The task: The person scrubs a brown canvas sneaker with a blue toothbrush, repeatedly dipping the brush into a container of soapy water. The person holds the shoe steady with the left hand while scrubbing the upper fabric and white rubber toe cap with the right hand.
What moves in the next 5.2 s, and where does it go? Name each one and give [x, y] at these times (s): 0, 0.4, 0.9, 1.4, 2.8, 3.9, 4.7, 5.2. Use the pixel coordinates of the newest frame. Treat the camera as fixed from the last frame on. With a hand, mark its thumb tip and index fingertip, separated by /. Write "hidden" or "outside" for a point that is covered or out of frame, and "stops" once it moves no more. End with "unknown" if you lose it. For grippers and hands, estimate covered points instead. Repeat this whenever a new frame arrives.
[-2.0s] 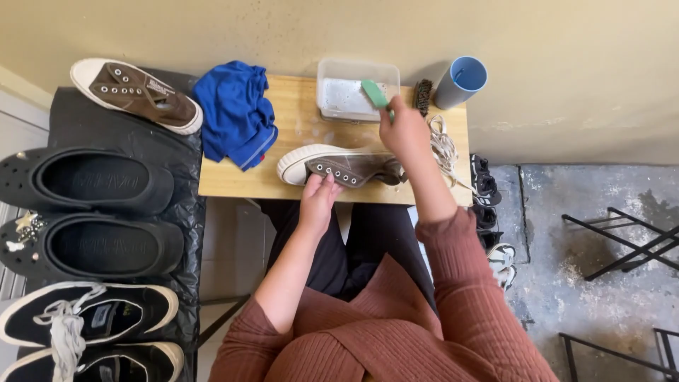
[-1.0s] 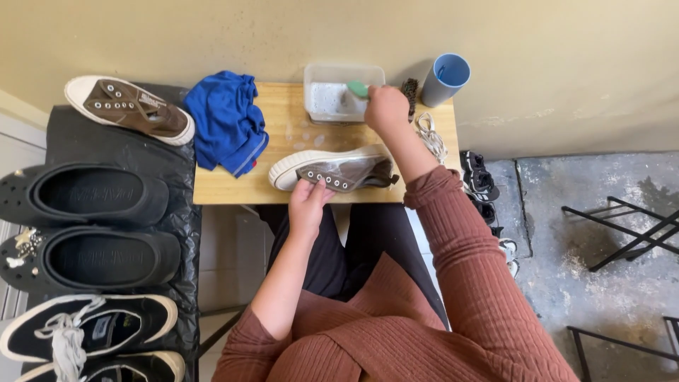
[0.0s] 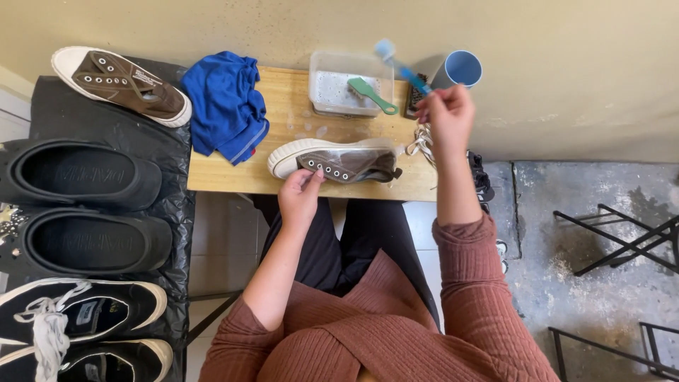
brown canvas sneaker: [335, 160] [335, 163] [333, 162] [334, 161] [331, 159] [325, 157] [323, 149] [323, 152]
blue toothbrush: [407, 73] [363, 91] [366, 87] [363, 158] [348, 176] [363, 179] [354, 84] [371, 168]
left hand: [321, 172]/[318, 171] [322, 173]/[319, 172] [320, 172]/[317, 172] [320, 170]/[318, 170] [318, 169]/[316, 163] [313, 167]/[310, 163] [319, 160]/[311, 153] [317, 162]/[309, 155]
right hand: [436, 92]/[439, 92] [382, 102]/[381, 95] [384, 115]/[383, 106] [390, 192]/[394, 187] [355, 211]/[355, 214] [376, 209]/[375, 224] [365, 107]/[366, 106] [373, 200]/[371, 210]

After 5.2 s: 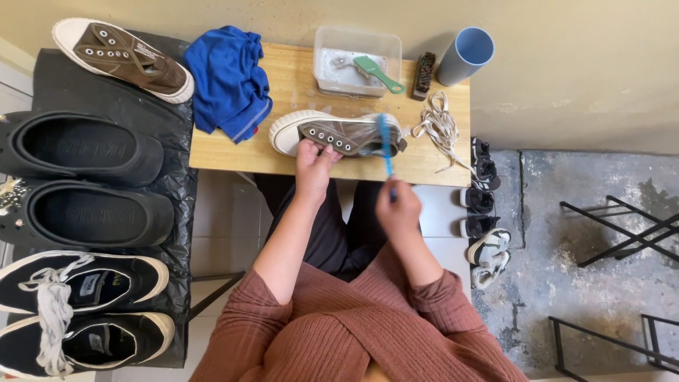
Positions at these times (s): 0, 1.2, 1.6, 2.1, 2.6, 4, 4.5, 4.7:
blue toothbrush: [386, 151] [354, 160] [399, 141] [358, 141] [378, 137] [365, 68] [393, 65] [392, 82]
right hand: [386, 183]/[384, 193] [374, 192]/[370, 203] [397, 174]/[396, 183] [375, 179]/[377, 188] [372, 177]/[374, 187] [375, 84]/[377, 84] [407, 93]/[409, 95] [406, 106]/[407, 107]

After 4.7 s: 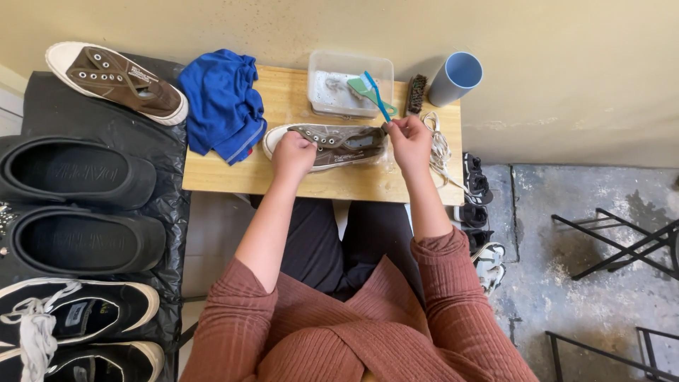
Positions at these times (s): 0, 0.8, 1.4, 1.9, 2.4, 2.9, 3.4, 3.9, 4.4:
blue toothbrush: [379, 99] [385, 124] [344, 171] [350, 170] [332, 178] [332, 182] [378, 169] [360, 169] [378, 111]
left hand: [318, 146]/[311, 141] [326, 156]/[324, 149] [318, 145]/[323, 144] [317, 146]/[320, 146] [317, 144]/[321, 144] [316, 141]/[319, 140] stops
right hand: [392, 121]/[394, 122] [394, 152]/[394, 153] [351, 206]/[353, 198] [350, 207]/[352, 207] [346, 209]/[348, 215] [355, 208]/[356, 217] [373, 205]/[373, 209] [372, 202]/[371, 209] [384, 140]/[383, 140]

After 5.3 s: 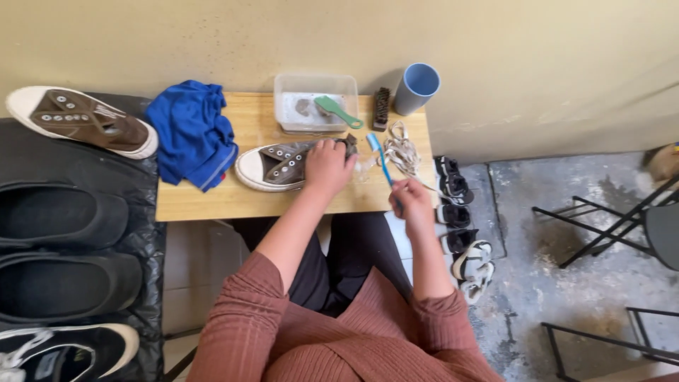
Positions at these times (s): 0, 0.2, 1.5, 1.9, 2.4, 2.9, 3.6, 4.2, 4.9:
blue toothbrush: [383, 162] [382, 176] [367, 173] [358, 191] [380, 171] [322, 119] [365, 176] [355, 165] [352, 163]
left hand: [354, 160]/[341, 153] [348, 153]/[340, 154] [346, 166]/[343, 156] [346, 163]/[344, 152] [351, 179]/[347, 162] [354, 184]/[353, 173] [349, 183]/[354, 177] [349, 186]/[354, 176] [348, 189]/[354, 178]
right hand: [395, 188]/[394, 187] [391, 201]/[389, 199] [364, 212]/[366, 215] [364, 220]/[365, 226] [397, 198]/[396, 195] [336, 134]/[335, 134] [378, 196]/[380, 193] [384, 176]/[383, 170] [382, 177]/[380, 172]

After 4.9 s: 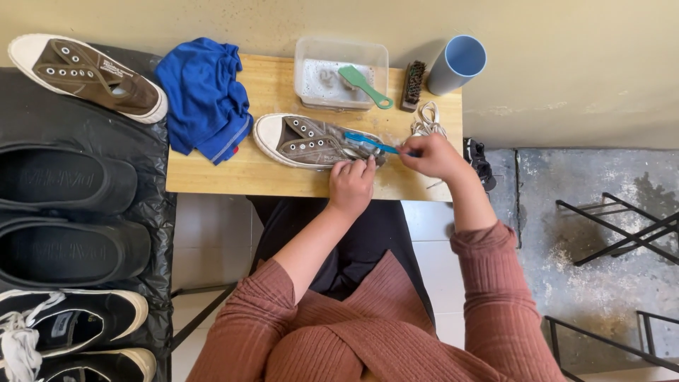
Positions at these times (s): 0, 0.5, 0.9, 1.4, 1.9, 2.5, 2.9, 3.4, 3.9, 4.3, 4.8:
brown canvas sneaker: [318, 142] [319, 144] [321, 144] [323, 136] [321, 148] [322, 148] [324, 145] [329, 152] [327, 152] [325, 160] [332, 159]
blue toothbrush: [373, 142] [402, 152] [404, 149] [395, 149] [401, 191] [391, 173] [395, 172] [419, 171] [353, 89] [349, 76] [296, 168]
left hand: [367, 172]/[374, 159] [364, 172]/[373, 162] [368, 168]/[376, 163] [375, 164]/[374, 162] [374, 149]/[373, 143] [367, 146]/[370, 145] [369, 148]/[372, 146] [329, 148]/[327, 139] [287, 172]/[265, 122] [292, 189]/[264, 141] [295, 187]/[257, 139]
right hand: [405, 161]/[403, 156] [427, 167]/[425, 164] [427, 168]/[427, 165] [410, 184]/[410, 185] [409, 219]/[409, 223] [389, 199]/[389, 205] [391, 202]/[392, 207] [416, 201]/[416, 207] [365, 111]/[365, 107] [357, 116]/[362, 108] [312, 204]/[314, 203]

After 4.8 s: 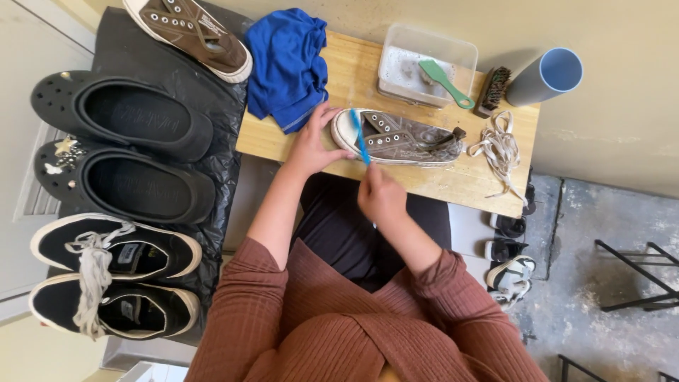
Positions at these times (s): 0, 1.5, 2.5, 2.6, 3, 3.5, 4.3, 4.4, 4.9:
blue toothbrush: [361, 140] [365, 117] [404, 132] [397, 138] [434, 139] [412, 151] [379, 170] [402, 166] [389, 164]
left hand: [354, 159]/[330, 104] [359, 162]/[330, 104] [359, 162]/[331, 106] [358, 162]/[332, 106] [356, 162]/[346, 113] [356, 157]/[339, 104] [355, 161]/[335, 109] stops
right hand: [368, 178]/[370, 177] [378, 146]/[381, 144] [405, 172]/[410, 169] [404, 174]/[409, 172] [422, 179]/[425, 176] [420, 186]/[420, 188] [389, 205]/[389, 210] [403, 201]/[405, 205] [392, 202]/[396, 197]

